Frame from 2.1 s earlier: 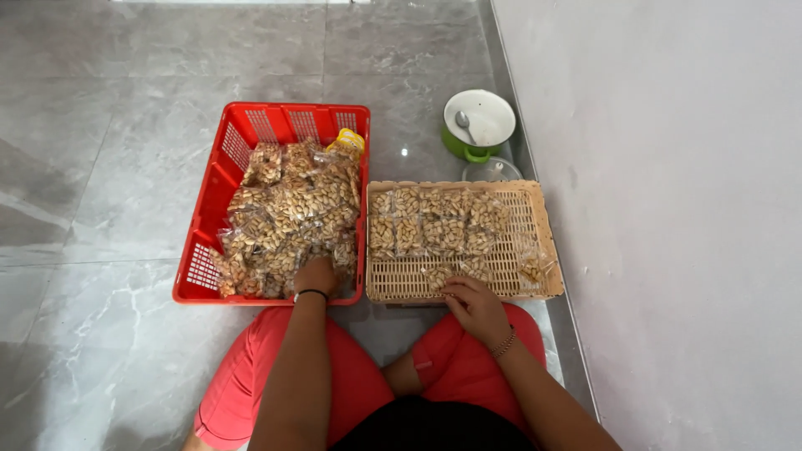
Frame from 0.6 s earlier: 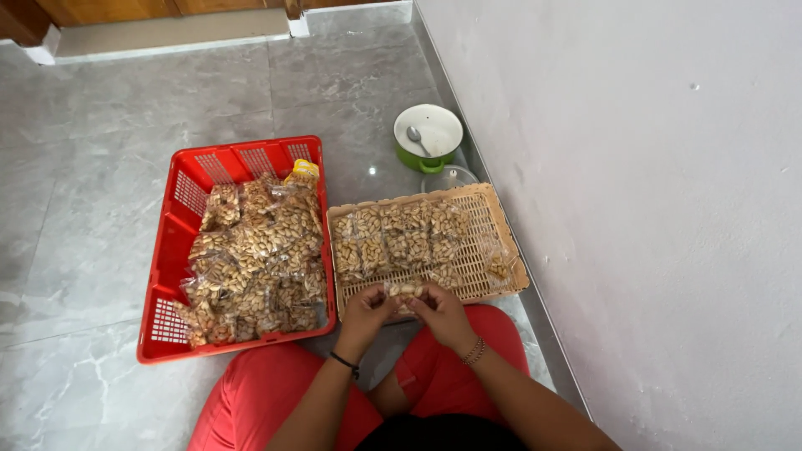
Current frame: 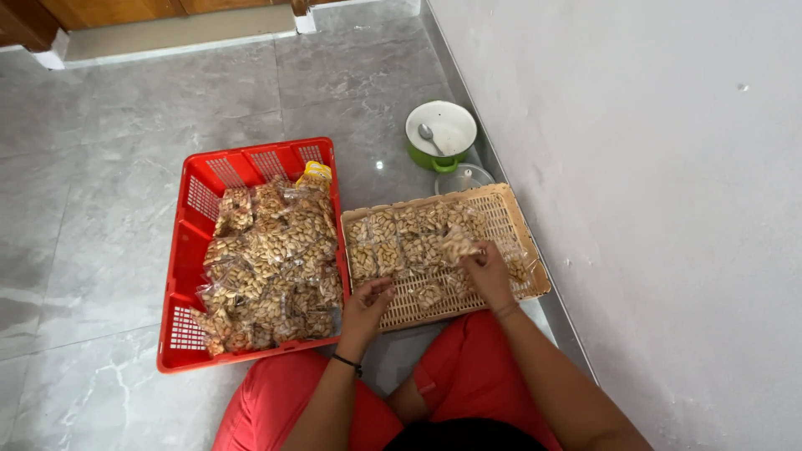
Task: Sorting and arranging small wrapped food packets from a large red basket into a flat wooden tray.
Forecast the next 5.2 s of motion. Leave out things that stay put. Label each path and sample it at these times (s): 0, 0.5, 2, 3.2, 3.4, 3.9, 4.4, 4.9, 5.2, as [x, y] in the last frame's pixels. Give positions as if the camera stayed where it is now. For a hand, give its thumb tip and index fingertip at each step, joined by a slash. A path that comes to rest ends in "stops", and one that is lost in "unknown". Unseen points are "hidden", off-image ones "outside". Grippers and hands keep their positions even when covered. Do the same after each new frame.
left hand: [393, 290]/[390, 279] [403, 297]/[401, 286] [401, 281]/[398, 259] [406, 293]/[399, 278] [408, 294]/[402, 284] [403, 285]/[396, 273] [410, 294]/[401, 276] [409, 291]/[405, 291] [410, 296]/[406, 293]
right hand: [462, 261]/[471, 250] [464, 249]/[466, 254] [428, 290]/[422, 278] [425, 292]/[422, 287] [422, 298]/[423, 294] [420, 297]/[416, 292] [419, 296]/[415, 280] [416, 300]/[413, 295] [415, 298]/[416, 296]

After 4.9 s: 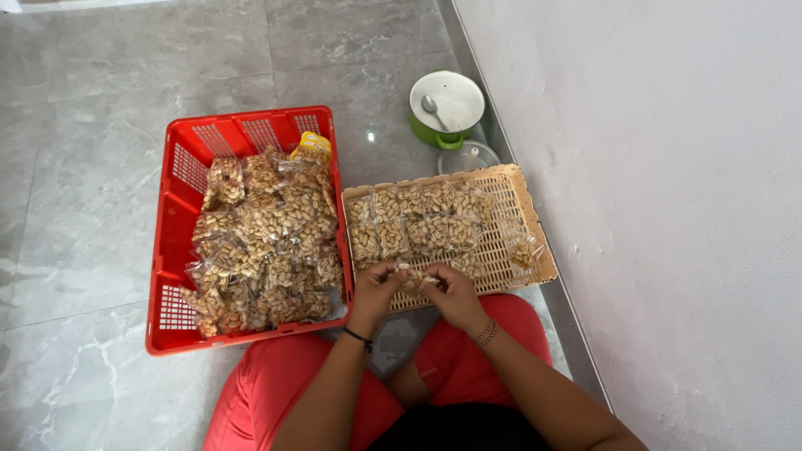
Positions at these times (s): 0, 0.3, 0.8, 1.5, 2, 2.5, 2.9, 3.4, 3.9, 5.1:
clear-wrapped peanut packet: [411, 277] [408, 272] [435, 248] [442, 235] stops
clear-wrapped peanut packet: hidden hidden hidden hidden [268, 261] [309, 244] [390, 259] [410, 266] [376, 290] [375, 296]
left hand: [415, 272]/[410, 272] [416, 277]/[411, 274] [398, 263]/[397, 253] [284, 249]/[281, 242] [292, 279]/[279, 262] [318, 249]/[316, 242] [393, 270]/[382, 254] [390, 269]/[392, 261] [295, 275]/[294, 267] [300, 270]/[293, 261]
right hand: [421, 281]/[417, 275] [420, 279]/[421, 277] [452, 254]/[450, 250] [436, 247]/[439, 236] [439, 287]/[434, 281] [439, 286]/[433, 281] [440, 278]/[433, 270] [429, 255]/[423, 253] [386, 272]/[381, 274] [393, 290]/[377, 275]

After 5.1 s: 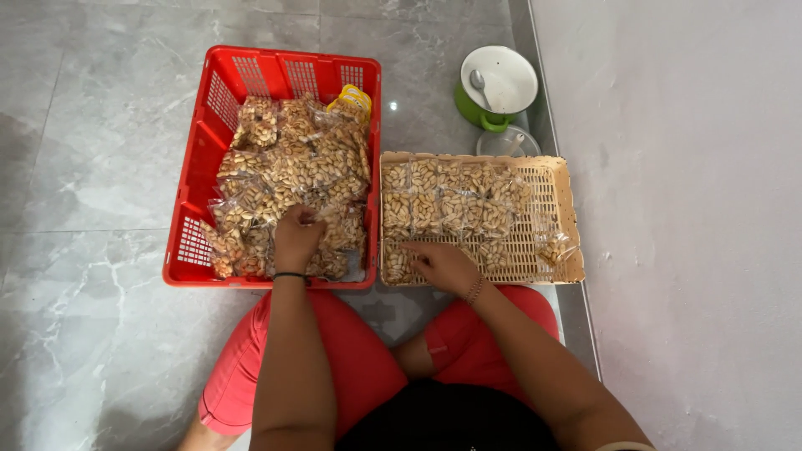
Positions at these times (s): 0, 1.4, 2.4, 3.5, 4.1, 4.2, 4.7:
clear-wrapped peanut packet: [313, 218] [409, 239] hidden hidden hidden hidden hidden
clear-wrapped peanut packet: hidden hidden [343, 230] [421, 232] [430, 239] [428, 243] [432, 258]
left hand: [323, 225]/[317, 215] [410, 243]/[408, 237] [339, 233]/[341, 244] [422, 242]/[418, 232] [423, 240]/[420, 238] [426, 245]/[420, 239] [338, 227]/[330, 219]
right hand: [416, 262]/[401, 244] [417, 258]/[426, 263] [405, 267]/[411, 264] [424, 246]/[430, 252] [432, 253]/[437, 257] [433, 252]/[435, 252] [440, 260]/[449, 251]

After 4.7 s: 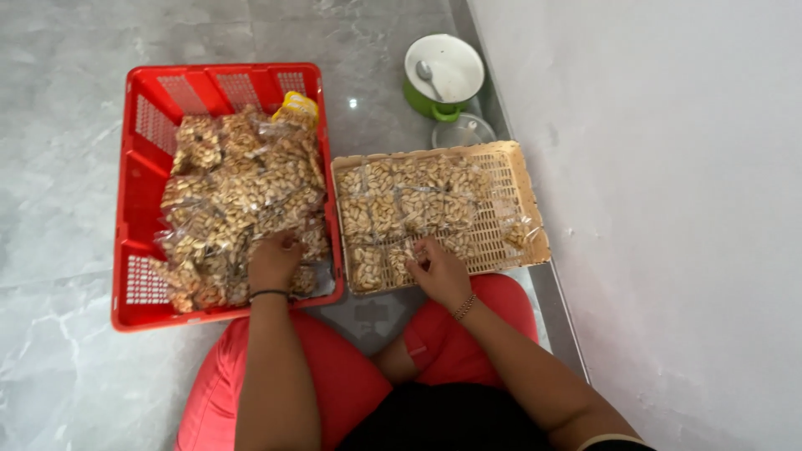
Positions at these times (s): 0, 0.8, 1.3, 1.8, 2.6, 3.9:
clear-wrapped peanut packet: hidden [306, 242] [326, 233] [398, 261] [453, 225] [457, 210]
left hand: [301, 244]/[292, 237] [299, 251]/[298, 246] [315, 247]/[313, 240] [398, 274]/[385, 248] [325, 226]/[314, 216] [305, 277]/[307, 245]
right hand: [408, 263]/[416, 253] [406, 264]/[408, 266] [415, 260]/[409, 257] [408, 266]/[408, 258] [456, 237]/[459, 232] [401, 262]/[402, 249]

